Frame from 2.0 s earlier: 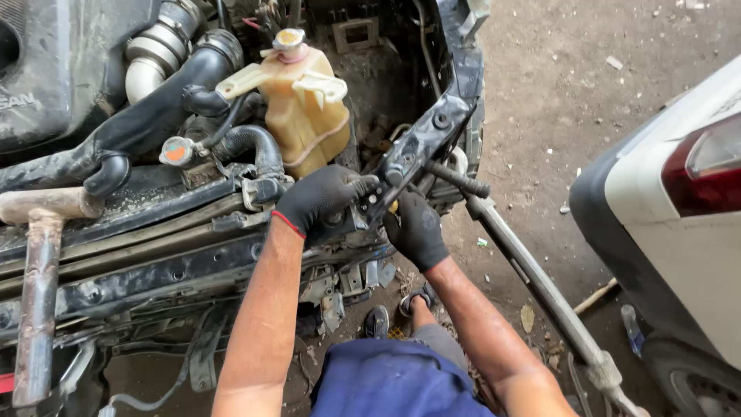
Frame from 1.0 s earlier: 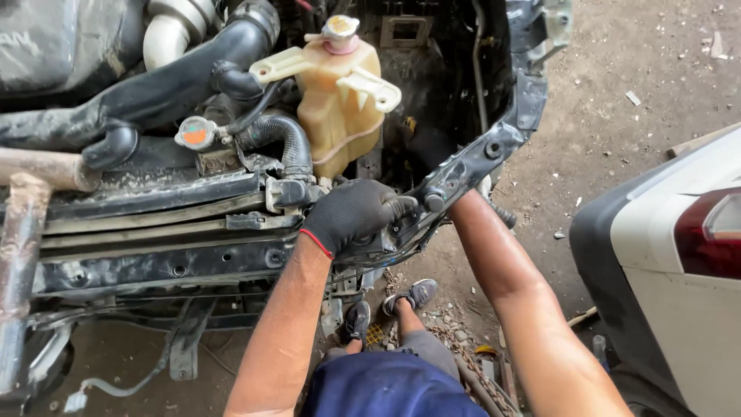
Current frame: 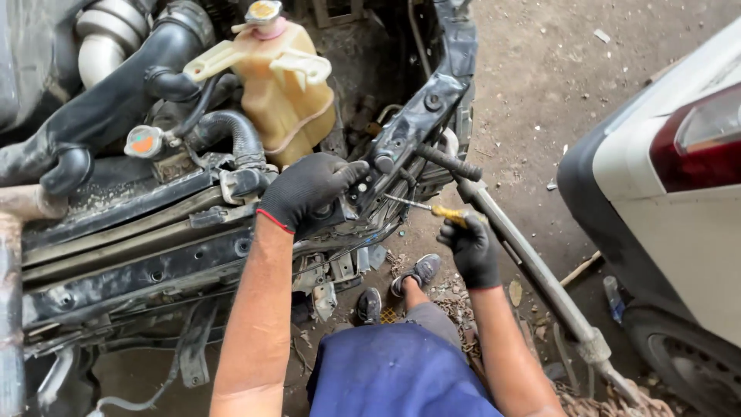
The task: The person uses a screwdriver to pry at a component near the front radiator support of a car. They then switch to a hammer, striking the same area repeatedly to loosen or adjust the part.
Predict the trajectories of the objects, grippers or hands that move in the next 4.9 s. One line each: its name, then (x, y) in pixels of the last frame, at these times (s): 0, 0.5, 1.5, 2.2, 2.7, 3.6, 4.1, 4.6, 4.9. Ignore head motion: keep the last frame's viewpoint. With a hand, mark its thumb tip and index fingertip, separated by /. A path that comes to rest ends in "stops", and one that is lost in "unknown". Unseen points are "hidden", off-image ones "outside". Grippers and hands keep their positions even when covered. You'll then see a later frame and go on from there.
yellow-handled screwdriver: (433, 210) (424, 208) (400, 209) (398, 213) (401, 197) (405, 172) (440, 227) (418, 205) (415, 205)
left hand: (365, 167)/(345, 188) (379, 165)/(351, 192) (381, 170)/(360, 192) (376, 168)/(356, 191) (368, 172)/(349, 189) (360, 164)/(346, 183) (367, 162)/(355, 176) (369, 157)/(347, 175) (365, 160)/(339, 183)
right hand: (472, 218)/(459, 213) (458, 222)/(446, 218) (400, 221)/(405, 191) (396, 224)/(397, 202) (375, 203)/(375, 175) (403, 157)/(401, 155) (456, 239)/(451, 229) (436, 215)/(432, 215) (434, 215)/(429, 212)

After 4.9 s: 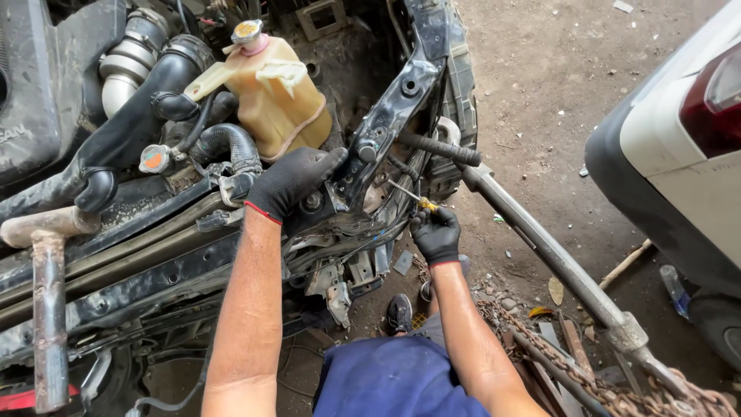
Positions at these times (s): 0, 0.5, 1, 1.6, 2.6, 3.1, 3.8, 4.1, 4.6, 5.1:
yellow-handled screwdriver: (420, 200) (422, 190) (416, 203) (420, 186) (409, 213) (388, 187) (378, 193) (367, 171) (350, 137) (340, 119)
left hand: (342, 153)/(325, 180) (341, 151)/(330, 176) (341, 152)/(335, 172) (341, 147)/(329, 175) (349, 147)/(346, 176) (349, 152)/(345, 175) (346, 152)/(339, 181) stops
right hand: (440, 209)/(435, 206) (444, 194)/(437, 186) (433, 214)/(430, 208) (436, 181)/(437, 190) (401, 236)/(409, 210) (379, 190)/(383, 172) (376, 194)/(378, 168) (361, 178)/(361, 169) (359, 160)/(357, 157) (335, 131)/(341, 127)

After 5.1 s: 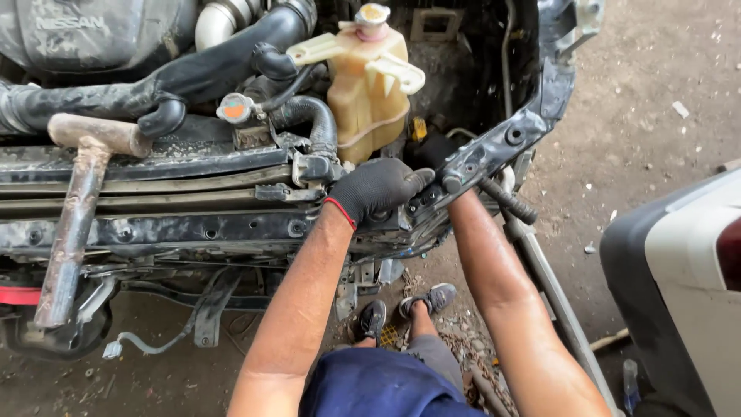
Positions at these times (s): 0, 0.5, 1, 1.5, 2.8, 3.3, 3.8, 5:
yellow-handled screwdriver: (418, 131) (437, 148) (491, 250) (461, 234) (435, 229) (434, 182) (434, 146) (426, 124)
right hand: (409, 141)/(414, 138) (428, 162)/(429, 160) (492, 263)/(489, 251) (473, 246)/(474, 239) (429, 229)/(437, 214) (419, 202)/(423, 193) (445, 159)/(435, 157) (412, 136)/(413, 135)

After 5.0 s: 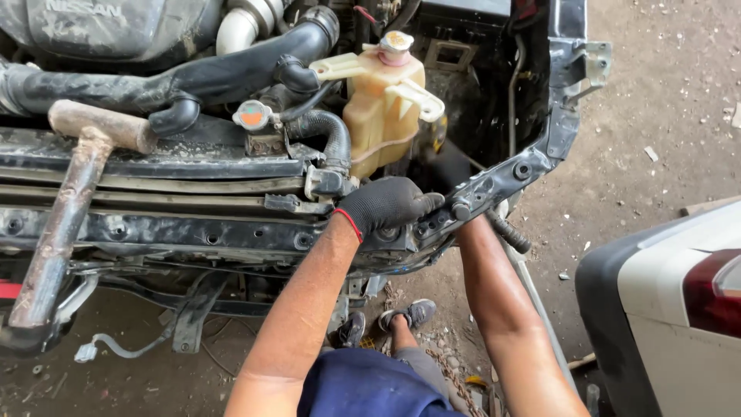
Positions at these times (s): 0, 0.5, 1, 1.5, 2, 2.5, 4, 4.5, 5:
yellow-handled screwdriver: (438, 139) (477, 254) (484, 273) (453, 256) (462, 276) (446, 248) (434, 243) (429, 165) (428, 165)
left hand: (442, 200)/(411, 218) (446, 208)/(412, 221) (451, 208)/(423, 221) (458, 204)/(423, 216) (455, 207)/(419, 219) (446, 207)/(417, 222) (438, 209)/(403, 221) stops
right hand: (423, 150)/(423, 148) (451, 257)/(446, 257) (497, 278)/(488, 263) (469, 272)/(466, 260) (451, 282)/(466, 261) (432, 247)/(444, 232) (418, 236)/(420, 222) (418, 193)/(418, 184) (412, 176)/(422, 162)

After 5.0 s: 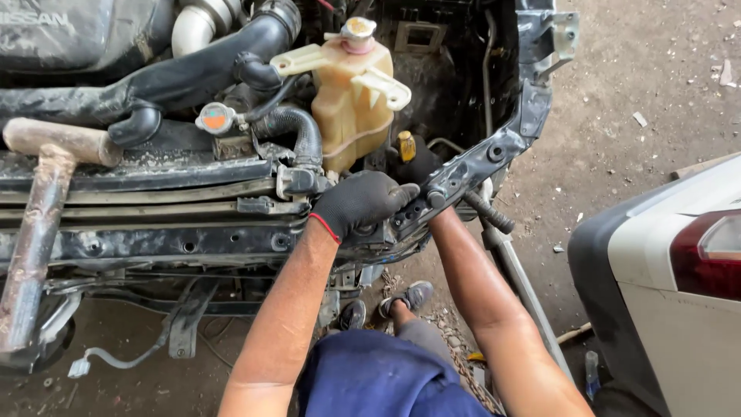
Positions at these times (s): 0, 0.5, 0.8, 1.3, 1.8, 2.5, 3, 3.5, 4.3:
yellow-handled screwdriver: (406, 148) (393, 142) (386, 138) (411, 251) (472, 247) (438, 251) (428, 247) (419, 249) (436, 254)
left hand: (417, 191)/(391, 209) (395, 179)/(382, 189) (350, 193)/(339, 202) (358, 199)/(346, 213) (380, 218)/(360, 220) (383, 215)/(360, 216) (385, 210)/(368, 214) (384, 215)/(369, 218) (378, 209)/(361, 211)
right hand: (392, 161)/(400, 146) (375, 146)/(388, 125) (378, 139)/(390, 122) (408, 187)/(411, 178) (511, 255)/(497, 244) (462, 276)/(458, 268) (441, 275)/(439, 260) (406, 263)/(421, 231) (436, 271)/(443, 245)

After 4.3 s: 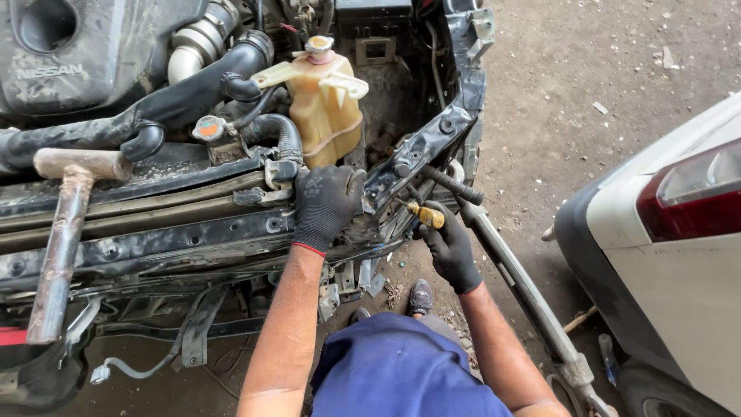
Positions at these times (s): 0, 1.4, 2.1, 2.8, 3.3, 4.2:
yellow-handled screwdriver: (421, 212) (395, 208) (389, 187) (384, 170) (382, 144) (381, 144)
right hand: (423, 227)/(426, 204) (387, 209)/(389, 188) (386, 206)/(379, 190) (380, 174)/(377, 176) (375, 154)/(379, 144) (377, 156)/(378, 143)

